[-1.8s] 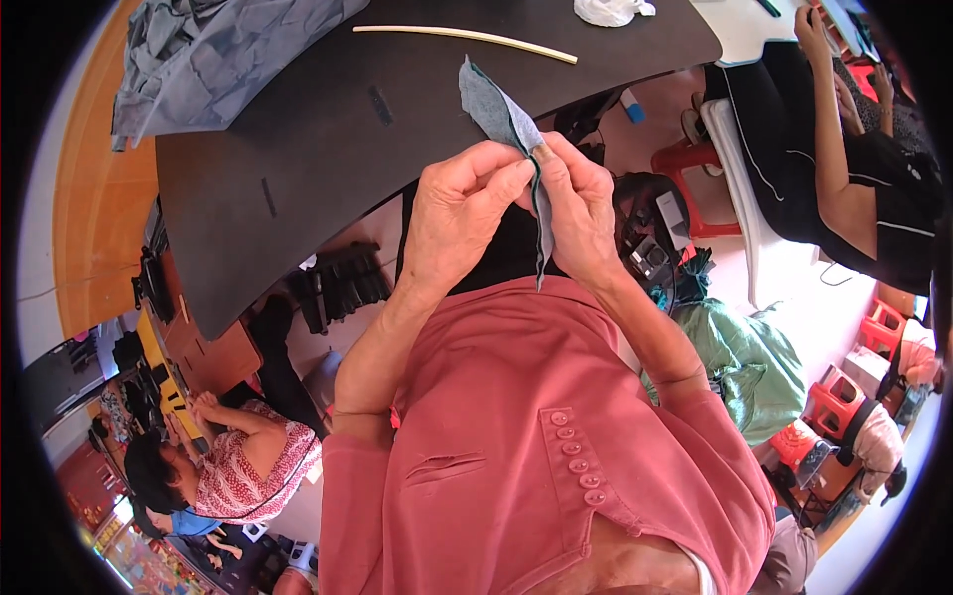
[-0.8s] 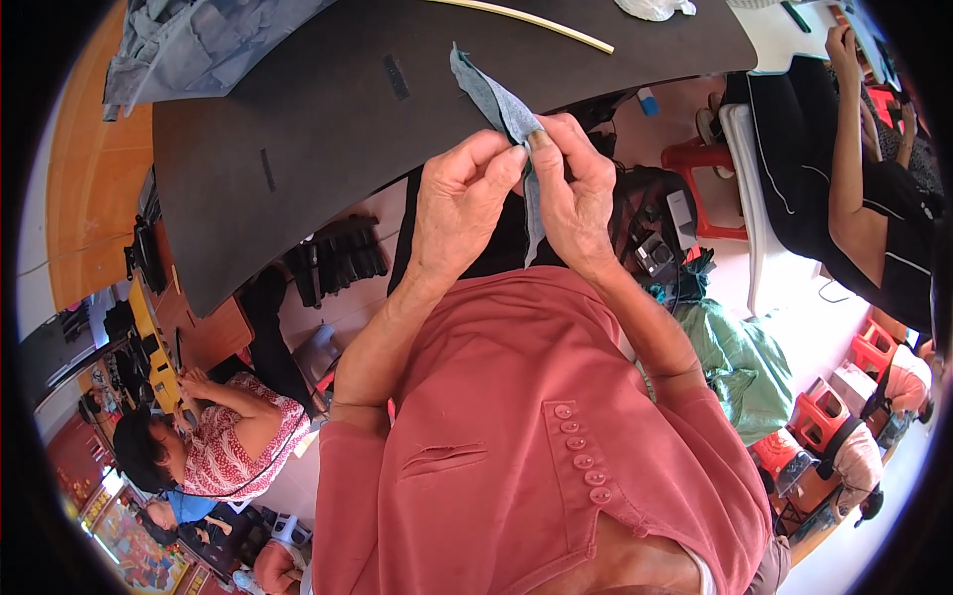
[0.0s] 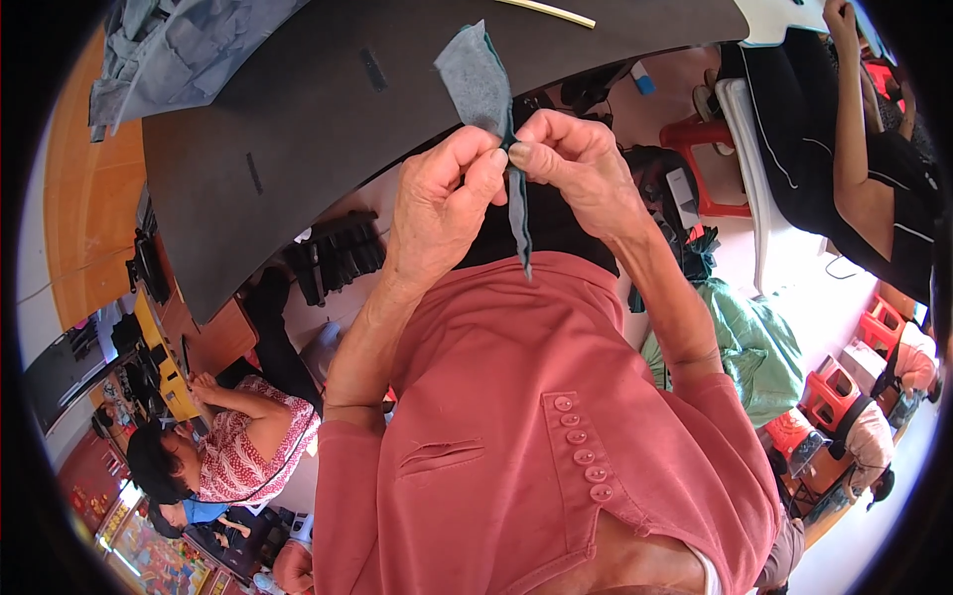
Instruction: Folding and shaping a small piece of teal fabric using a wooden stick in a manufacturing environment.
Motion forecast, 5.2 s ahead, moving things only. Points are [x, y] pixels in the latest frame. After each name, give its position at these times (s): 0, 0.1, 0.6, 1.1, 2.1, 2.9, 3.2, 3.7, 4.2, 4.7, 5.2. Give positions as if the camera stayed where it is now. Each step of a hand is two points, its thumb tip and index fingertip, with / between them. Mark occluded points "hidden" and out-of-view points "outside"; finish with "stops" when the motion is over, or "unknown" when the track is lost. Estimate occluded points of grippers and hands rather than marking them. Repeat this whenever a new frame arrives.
small teal and grey-blue fabric piece: [505, 137] [502, 137] [529, 148] [525, 154] [532, 195] [550, 197] [554, 142] [515, 162] [552, 182] [548, 158] [539, 171]
left hand: [499, 158]/[502, 167] [497, 158]/[498, 170] [513, 167]/[500, 167] [541, 207]/[519, 216] [523, 185]/[541, 151] [514, 181]/[540, 157] [556, 233]/[542, 209] [531, 231]/[527, 226] [543, 233]/[526, 237] [554, 194]/[554, 205] [524, 157]/[523, 180]
right hand: [514, 150]/[513, 152] [511, 141]/[515, 147] [521, 143]/[520, 133] [527, 138]/[535, 139] [527, 192]/[534, 182] [548, 171]/[545, 177] [568, 144]/[535, 156] [529, 165]/[532, 140] [534, 157]/[541, 130] [543, 128]/[556, 117] [530, 148]/[539, 136]

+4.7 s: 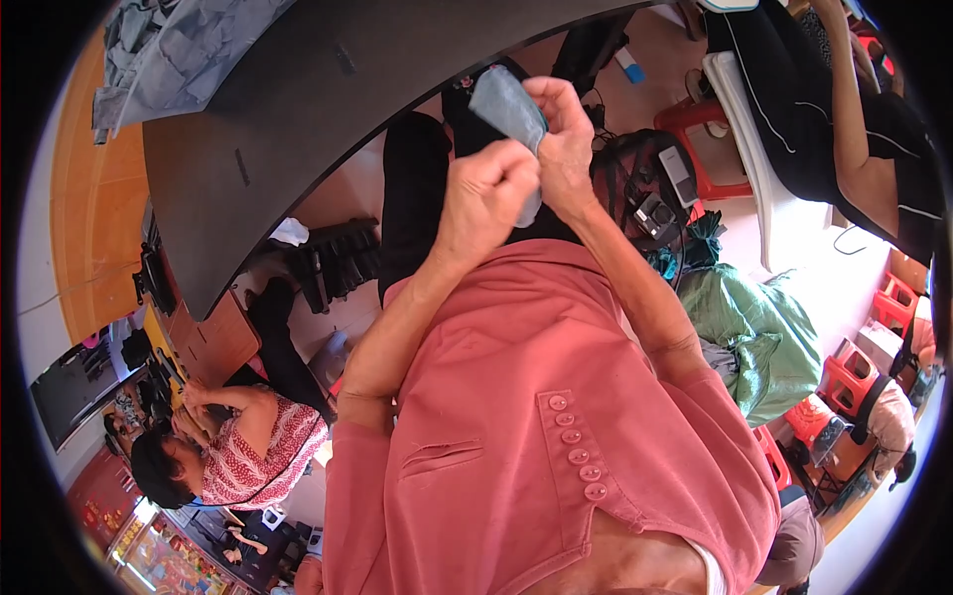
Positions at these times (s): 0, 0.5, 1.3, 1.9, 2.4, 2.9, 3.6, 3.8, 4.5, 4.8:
small teal and grey-blue fabric piece: [521, 131] [514, 145] [488, 138] [465, 155] [453, 160] [457, 152] [447, 170] [451, 176] [473, 193] [468, 196]
left hand: [531, 165]/[532, 177] [497, 132]/[499, 154] [465, 135]/[465, 126] [427, 132]/[429, 120] [417, 142]/[423, 139] [417, 140]/[414, 142] [428, 169]/[425, 176] [430, 173]/[427, 179] [446, 183]/[446, 171] [441, 177]/[443, 163]
right hand: [514, 102]/[527, 91] [503, 123]/[510, 110] [470, 127]/[468, 107] [454, 149]/[445, 127] [446, 151]/[438, 135] [442, 129]/[431, 123] [455, 171]/[451, 150] [457, 176]/[454, 157] [464, 168]/[460, 155] [460, 170]/[462, 163]

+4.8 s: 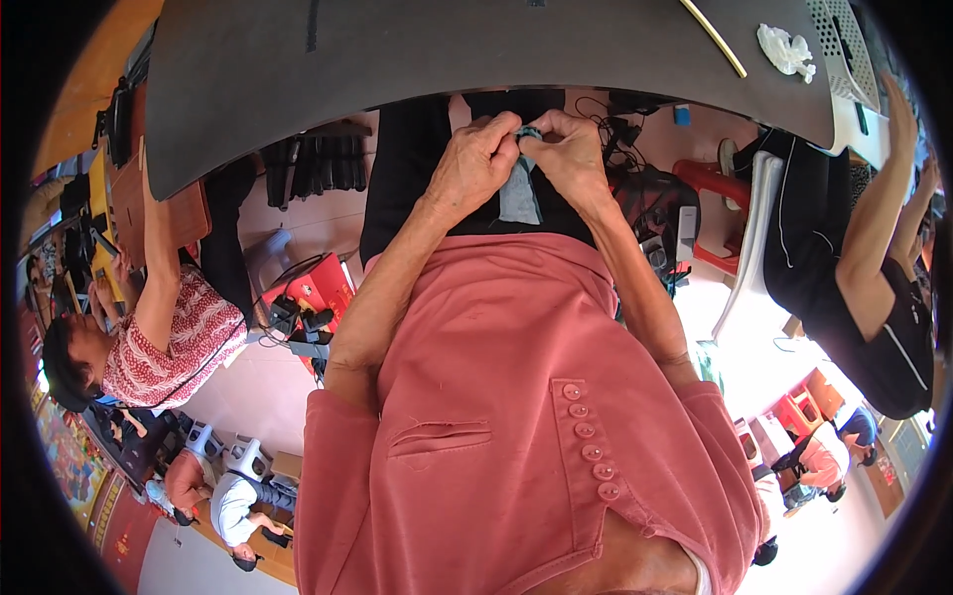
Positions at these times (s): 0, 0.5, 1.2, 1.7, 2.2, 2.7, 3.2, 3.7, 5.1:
small teal and grey-blue fabric piece: [521, 171] [508, 164] [502, 143] [507, 138] [502, 140] [498, 132] [509, 139] [507, 131] [544, 143]
left hand: [506, 139]/[515, 127] [497, 139]/[506, 125] [484, 131]/[494, 105] [489, 136]/[482, 140] [479, 147]/[481, 143] [472, 141]/[478, 150] [493, 151]/[487, 152] [501, 157]/[495, 156] [414, 118]/[429, 129]
right hand: [526, 141]/[529, 135] [519, 139]/[521, 116] [552, 121]/[526, 100] [568, 124]/[545, 115] [568, 127]/[544, 117] [552, 120]/[530, 122] [526, 138]/[530, 124] [539, 136]/[533, 117] [556, 131]/[540, 126]

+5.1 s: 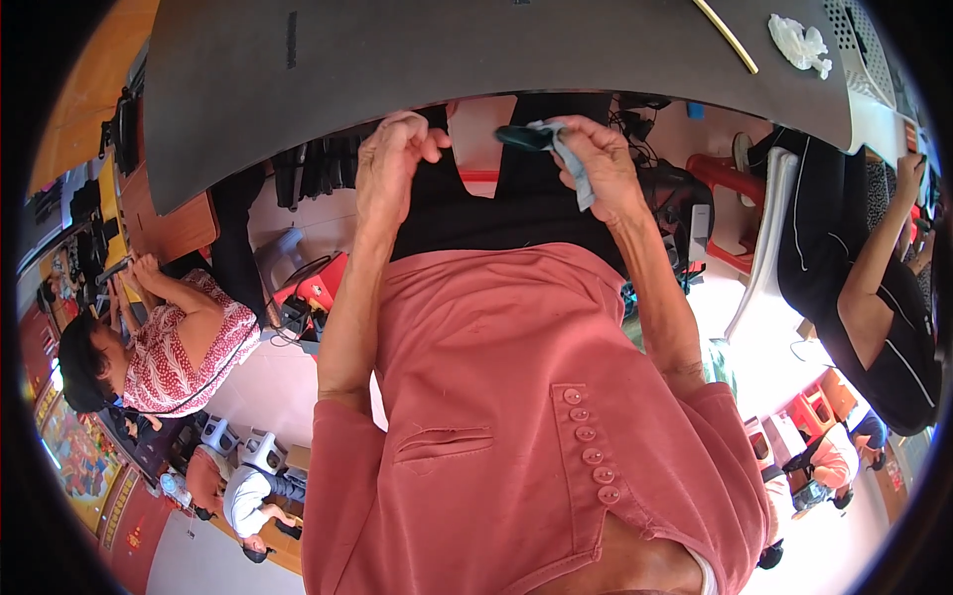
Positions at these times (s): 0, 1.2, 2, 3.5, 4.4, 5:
small teal and grey-blue fabric piece: [548, 143] [494, 129] [503, 136] [520, 143] [519, 144] [535, 142]
left hand: [411, 123]/[427, 133] [487, 145]/[503, 143] [480, 123]/[489, 125] [515, 178]/[523, 190] [509, 104]/[523, 101] [520, 113]/[538, 112]
right hand: [559, 130]/[543, 125] [511, 122]/[514, 133] [506, 121]/[510, 119] [522, 116]/[518, 89] [516, 125]/[530, 94] [531, 113]/[557, 81]

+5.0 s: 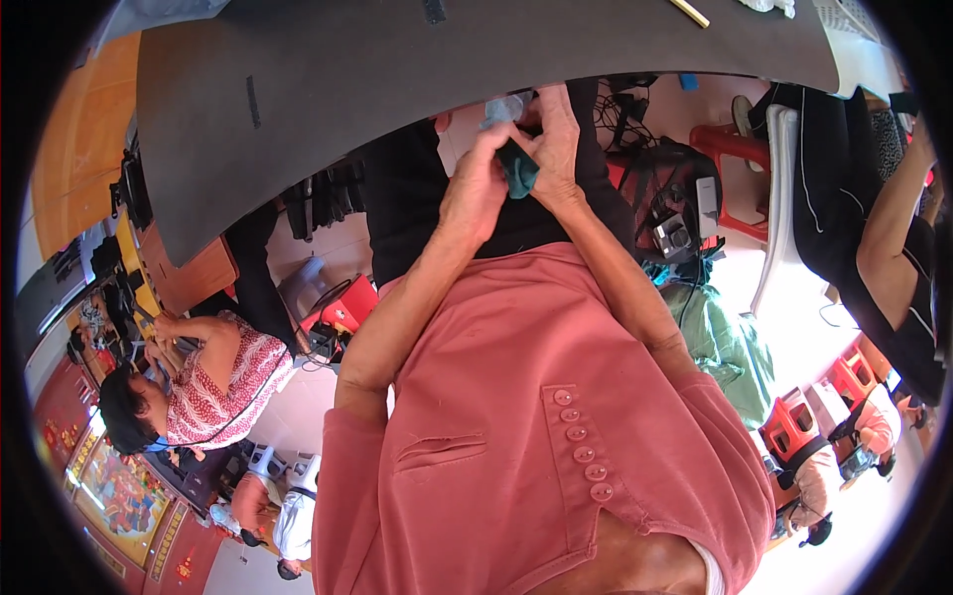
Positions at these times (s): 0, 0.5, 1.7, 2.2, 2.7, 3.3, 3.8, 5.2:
small teal and grey-blue fabric piece: [511, 146] [501, 146] [510, 153] [516, 151] [516, 150] [504, 152] [512, 150] [500, 164]
left hand: [489, 121]/[510, 115] [480, 112]/[496, 103] [504, 111]/[521, 118] [517, 140]/[528, 155] [508, 137]/[521, 141] [495, 127]/[506, 129] [496, 124]/[509, 128] [475, 134]/[482, 143]
right hand: [503, 118]/[519, 81] [495, 134]/[509, 92] [507, 134]/[521, 96] [500, 137]/[519, 102] [495, 142]/[512, 103] [493, 143]/[509, 96] [503, 138]/[510, 131] [485, 159]/[500, 147]

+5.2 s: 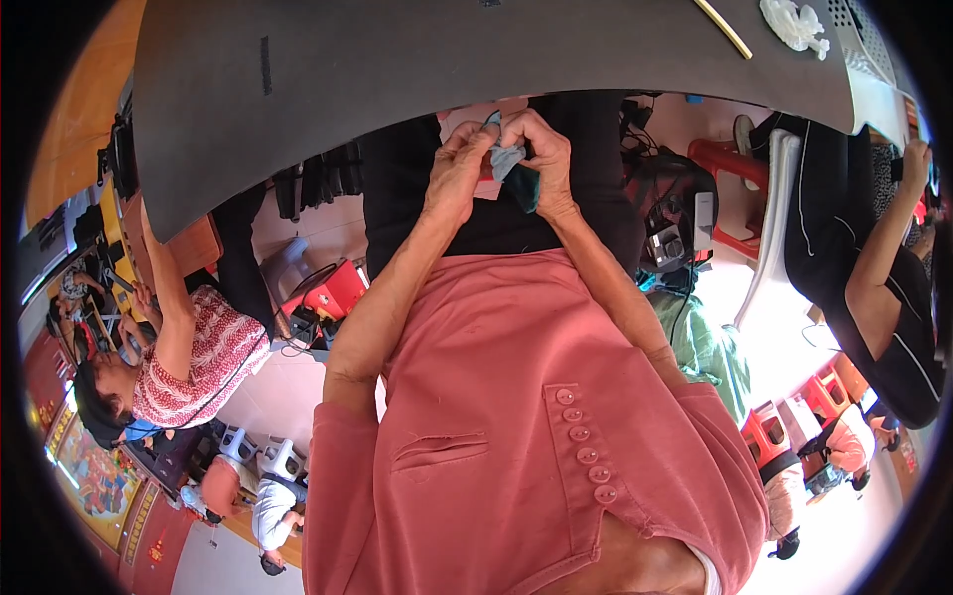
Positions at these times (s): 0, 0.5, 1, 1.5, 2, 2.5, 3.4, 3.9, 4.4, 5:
small teal and grey-blue fabric piece: [511, 159] [510, 156] [511, 161] [525, 145] [525, 144] [520, 136] [511, 147] [509, 146] [508, 137] [506, 146]
left hand: [488, 125]/[494, 135] [488, 138]/[490, 137] [485, 138]/[495, 138] [516, 149]/[511, 133] [514, 151]/[519, 143] [501, 146]/[510, 139] [504, 162]/[512, 145] [507, 155]/[511, 143] [492, 134]/[504, 114] [492, 145]/[497, 129]
right hand: [496, 153]/[514, 142] [501, 155]/[509, 133] [499, 152]/[508, 136] [515, 138]/[525, 121] [529, 135]/[535, 116] [521, 133]/[531, 122] [516, 145]/[520, 140] [518, 150]/[518, 143] [514, 153]/[520, 127] [513, 151]/[513, 141]

